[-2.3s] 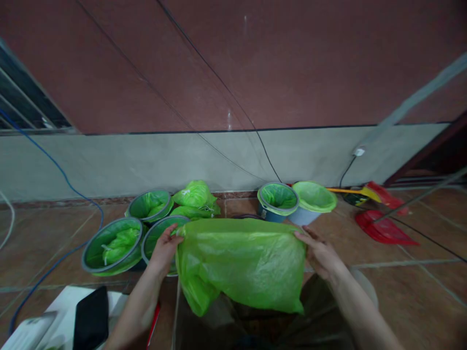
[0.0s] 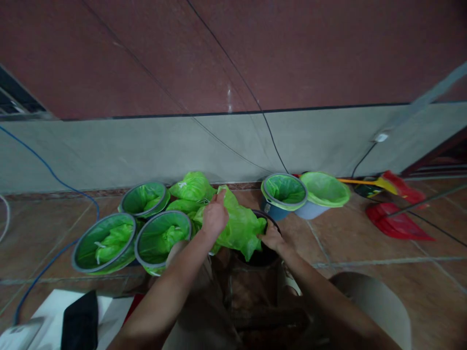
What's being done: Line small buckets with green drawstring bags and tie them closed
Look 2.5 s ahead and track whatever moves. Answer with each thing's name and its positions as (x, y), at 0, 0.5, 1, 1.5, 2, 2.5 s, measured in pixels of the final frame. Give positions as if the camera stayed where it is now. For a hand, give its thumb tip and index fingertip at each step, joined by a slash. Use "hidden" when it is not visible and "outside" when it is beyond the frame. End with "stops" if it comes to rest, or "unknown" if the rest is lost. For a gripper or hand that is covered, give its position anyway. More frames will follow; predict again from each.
green drawstring bag: (237, 226) (248, 235) (257, 237) (259, 239) stops
small black bucket: (259, 243) (256, 233) stops
left hand: (221, 208)/(223, 190) (261, 230)/(262, 221) (234, 253)/(239, 254) (251, 224)/(253, 219) (236, 214)/(236, 215) (257, 220)/(254, 223)
right hand: (260, 234)/(265, 219) (260, 237)/(259, 228) (285, 230)/(279, 224) (276, 228)/(275, 215) (283, 224)/(280, 221) (263, 217)/(260, 198)

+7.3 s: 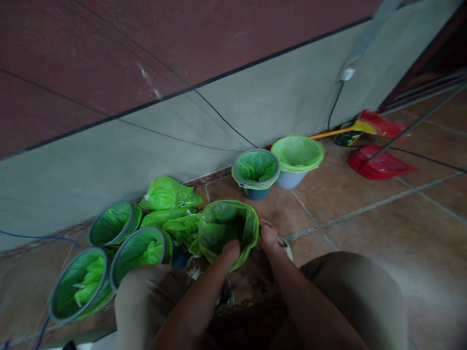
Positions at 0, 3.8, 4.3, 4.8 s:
green drawstring bag: (228, 231) (235, 239) (230, 235) (226, 220)
small black bucket: (229, 236) (235, 241) (230, 238) (227, 225)
left hand: (245, 249)/(244, 251) (238, 202)/(239, 201) (230, 210)/(230, 199) (231, 245)/(235, 245)
right hand: (259, 220)/(258, 222) (247, 207)/(246, 209) unknown

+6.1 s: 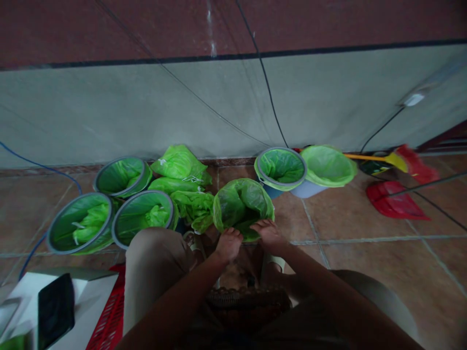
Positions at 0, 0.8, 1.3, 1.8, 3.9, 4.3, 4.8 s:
green drawstring bag: (244, 207) (257, 216) (257, 216) (256, 215) (258, 214) (252, 212) (246, 214)
small black bucket: (244, 212) (257, 220) (257, 220) (256, 219) (258, 218) (252, 216) (246, 218)
left hand: (239, 242)/(241, 243) (244, 245)/(250, 227) (251, 253)/(252, 253) (245, 247)/(245, 249) (241, 242)/(240, 245) unknown
right hand: (260, 240)/(251, 233) (281, 238)/(276, 240) (277, 247)/(272, 249) (272, 245)/(263, 241) unknown

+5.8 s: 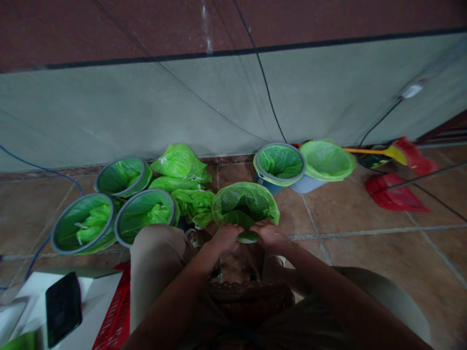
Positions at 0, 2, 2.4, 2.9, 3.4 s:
green drawstring bag: (245, 209) (249, 231) (243, 234) (240, 234) (240, 232)
small black bucket: (245, 214) (249, 235) (243, 236) (240, 237) (239, 235)
left hand: (238, 244)/(243, 235) (227, 214)/(225, 209) (237, 202)/(234, 198) (224, 204)/(223, 205) (234, 205)/(231, 191)

